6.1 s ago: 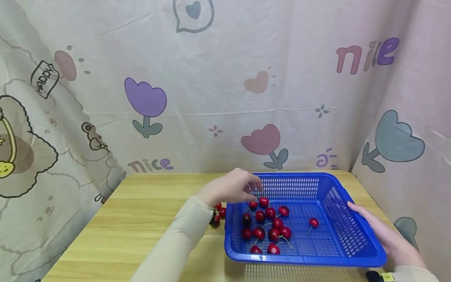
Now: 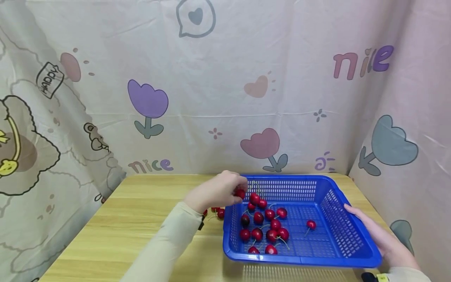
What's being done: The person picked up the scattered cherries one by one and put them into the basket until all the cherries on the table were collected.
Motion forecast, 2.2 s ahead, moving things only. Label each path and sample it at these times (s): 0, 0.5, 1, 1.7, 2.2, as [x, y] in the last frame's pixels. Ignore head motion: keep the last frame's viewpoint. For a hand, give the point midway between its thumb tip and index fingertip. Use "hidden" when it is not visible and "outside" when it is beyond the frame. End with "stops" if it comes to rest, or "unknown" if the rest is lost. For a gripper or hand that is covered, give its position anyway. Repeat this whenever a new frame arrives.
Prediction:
pair of red cherries: [247, 196] [274, 206] [288, 218] [296, 231] [295, 232]
left hand: [240, 200] [265, 210] [280, 219] [291, 230] unknown

